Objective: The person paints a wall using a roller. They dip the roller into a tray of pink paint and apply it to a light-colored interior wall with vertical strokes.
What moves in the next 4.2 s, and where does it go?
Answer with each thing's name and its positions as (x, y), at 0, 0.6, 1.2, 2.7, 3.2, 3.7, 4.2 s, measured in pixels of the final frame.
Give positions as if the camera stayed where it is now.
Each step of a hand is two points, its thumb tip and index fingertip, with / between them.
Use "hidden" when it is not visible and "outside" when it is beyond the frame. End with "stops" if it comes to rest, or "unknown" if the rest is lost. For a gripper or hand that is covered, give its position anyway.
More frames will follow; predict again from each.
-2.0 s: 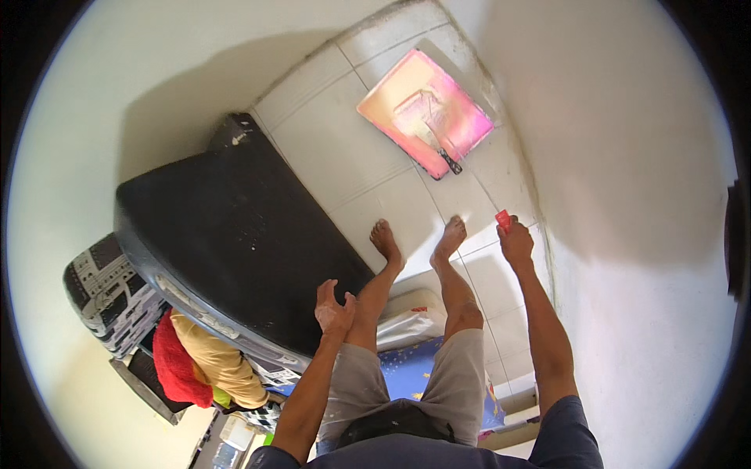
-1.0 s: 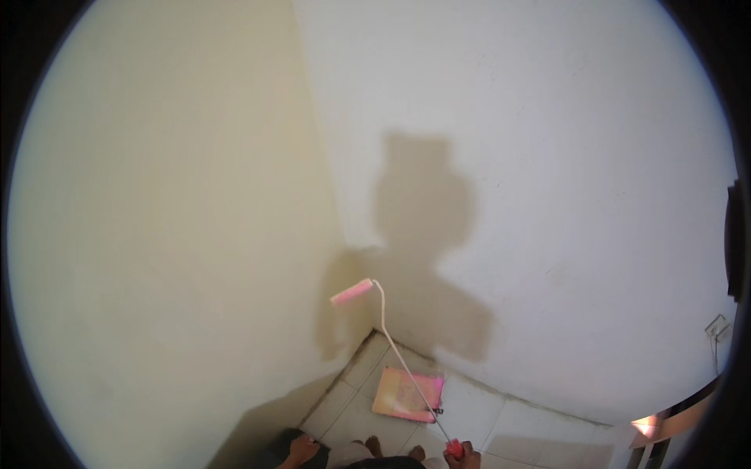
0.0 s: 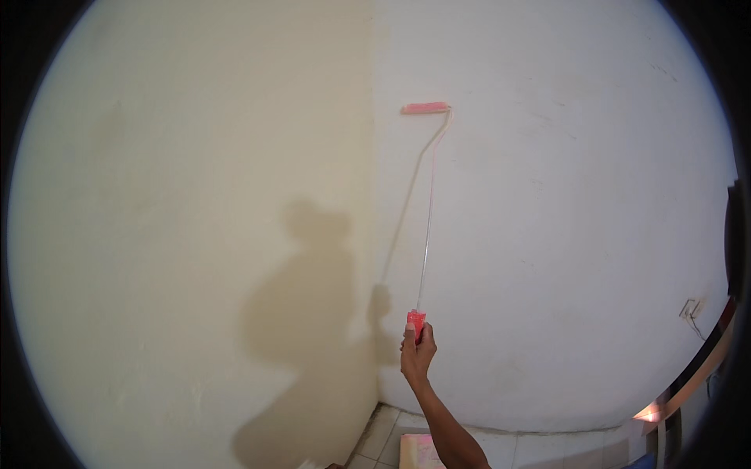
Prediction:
long paint roller with red handle: (428, 223) (428, 225) (413, 232) (401, 129) (405, 289) (422, 217) (418, 221)
left hand: outside/(343, 468) outside/(351, 466) (357, 467)/(352, 462) (355, 461)/(352, 454) outside/(346, 468) outside/(342, 468) (350, 466)/(347, 459)
right hand: (411, 325)/(412, 328) (409, 328)/(409, 333) (392, 325)/(392, 330) (388, 192)/(390, 203) (386, 377)/(389, 382) (399, 302)/(397, 311) (394, 307)/(394, 316)

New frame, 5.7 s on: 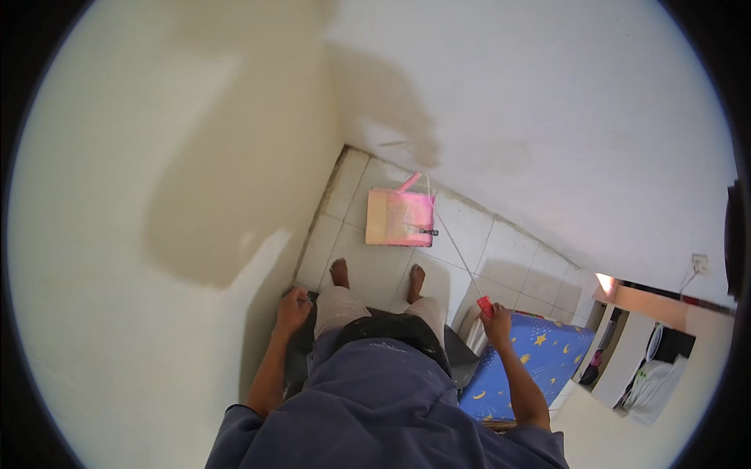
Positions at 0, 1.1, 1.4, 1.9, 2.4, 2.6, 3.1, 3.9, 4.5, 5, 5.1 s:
long paint roller with red handle: (452, 240) (422, 217) (433, 216) (429, 215) (428, 219) (437, 223) (464, 249) outside hidden hidden hidden
left hand: (308, 303)/(304, 293) (387, 358)/(381, 353) (386, 354)/(380, 349) (383, 346)/(376, 341) (379, 344)/(373, 338) (373, 343)/(368, 337) (351, 307)/(345, 299) (329, 256)/(325, 250) (333, 249)/(328, 239) (340, 237)/(337, 230) (336, 237)/(335, 230)
right hand: (482, 313)/(491, 308) (461, 221)/(463, 218) (477, 222)/(478, 217) (468, 222)/(470, 218) (467, 229)/(468, 225) (476, 235)/(478, 232) (504, 296)/(510, 293) (485, 157)/(481, 154) (478, 5)/(484, 13) outside outside

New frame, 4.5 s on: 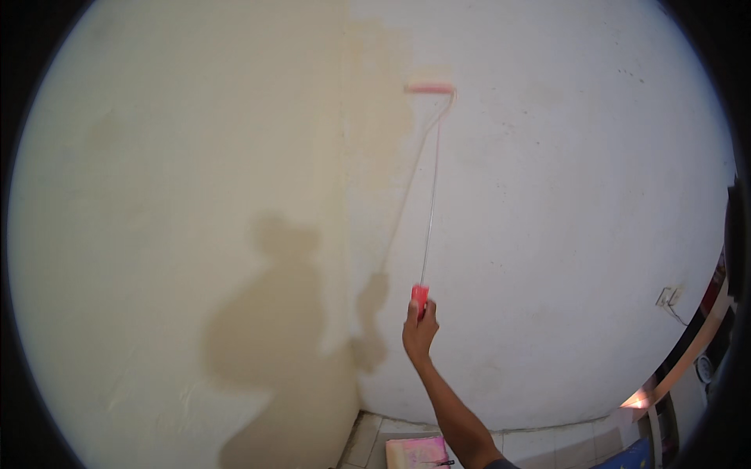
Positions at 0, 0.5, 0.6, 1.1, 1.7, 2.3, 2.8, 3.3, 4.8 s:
long paint roller with red handle: (433, 199) (440, 155) (426, 188) (413, 143) (396, 147) (375, 151) (359, 157) (374, 304) (386, 117)
left hand: outside (352, 467)/(349, 463) (349, 467)/(347, 462) (345, 467)/(343, 460) outside/(344, 467) outside/(343, 468) outside outside outside/(322, 466)
right hand: (415, 301)/(420, 302) (423, 248)/(427, 252) (409, 288)/(414, 287) (400, 228)/(406, 229) (385, 230)/(392, 230) (359, 225)/(365, 233) (341, 231)/(349, 235) (361, 398)/(368, 394) (377, 188)/(385, 192)

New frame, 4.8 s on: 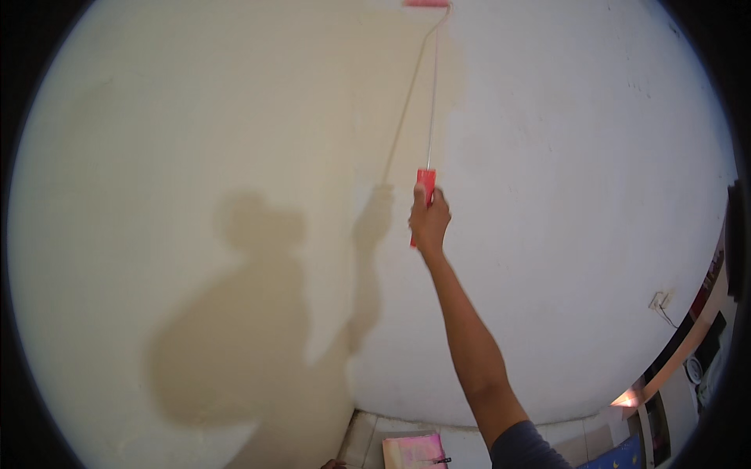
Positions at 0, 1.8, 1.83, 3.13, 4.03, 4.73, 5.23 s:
long paint roller with red handle: (432, 117) (350, 210) (345, 222) (353, 237) (336, 282) (330, 311) (338, 304)
left hand: outside/(344, 464) outside outside outside outside outside outside
right hand: (420, 186)/(423, 190) (338, 312)/(346, 306) (336, 325)/(345, 319) (332, 335)/(338, 330) (316, 383)/(325, 381) (309, 400)/(318, 399) (309, 394)/(317, 395)

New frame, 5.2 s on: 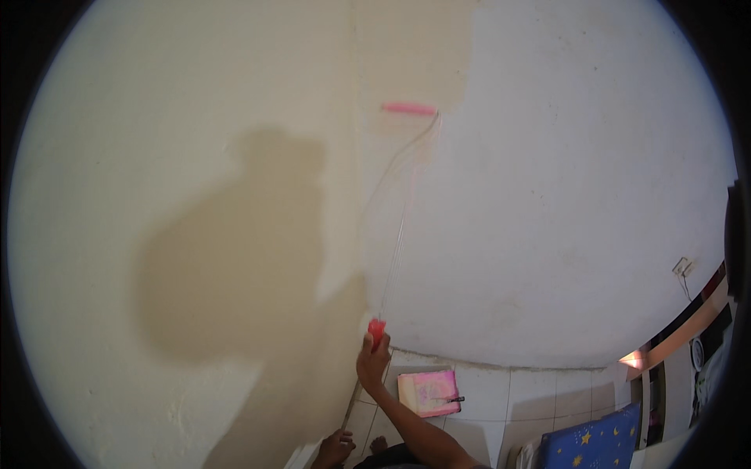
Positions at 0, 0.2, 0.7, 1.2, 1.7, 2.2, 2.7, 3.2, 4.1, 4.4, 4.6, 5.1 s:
long paint roller with red handle: (400, 229) (405, 172) (432, 290) (473, 353) (477, 389) (459, 385) (464, 384) (462, 387) (466, 389) (472, 387) (476, 389) (490, 395)
left hand: (356, 445)/(350, 436) (357, 445)/(351, 435) (364, 449)/(358, 439) (359, 458)/(352, 449) outside outside outside outside outside outside outside outside/(414, 464)
right hand: (370, 333)/(377, 333) (368, 288)/(375, 288) (416, 384)/(423, 382) (500, 420)/(508, 421) (515, 399)/(518, 396) (491, 377)/(492, 377) (500, 376)/(500, 374) (499, 380)/(500, 379) (499, 390)/(501, 387) (502, 393)/(504, 391) (504, 396)/(505, 396) (513, 411)/(514, 411)

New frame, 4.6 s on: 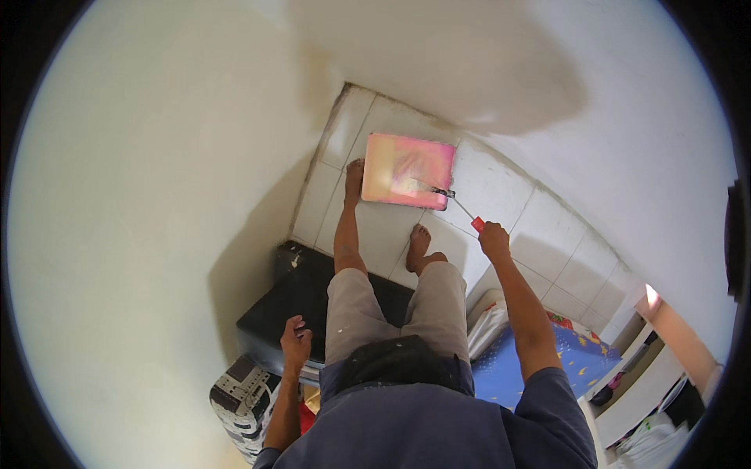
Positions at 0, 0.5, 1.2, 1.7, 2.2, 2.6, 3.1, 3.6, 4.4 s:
long paint roller with red handle: (449, 197) (465, 218) (472, 275) (420, 246) hidden hidden hidden hidden hidden
left hand: (308, 331)/(300, 317) (297, 315)/(289, 297) (295, 317)/(292, 301) (269, 276)/(261, 271) (233, 245)/(232, 231) (222, 243)/(221, 230) (197, 259)/(198, 247) (204, 273)/(206, 260) (190, 271)/(196, 263)
right hand: (485, 232)/(487, 232) (486, 263)/(489, 263) (474, 346)/(479, 345) (439, 392)/(451, 388) (204, 390)/(213, 374) unknown

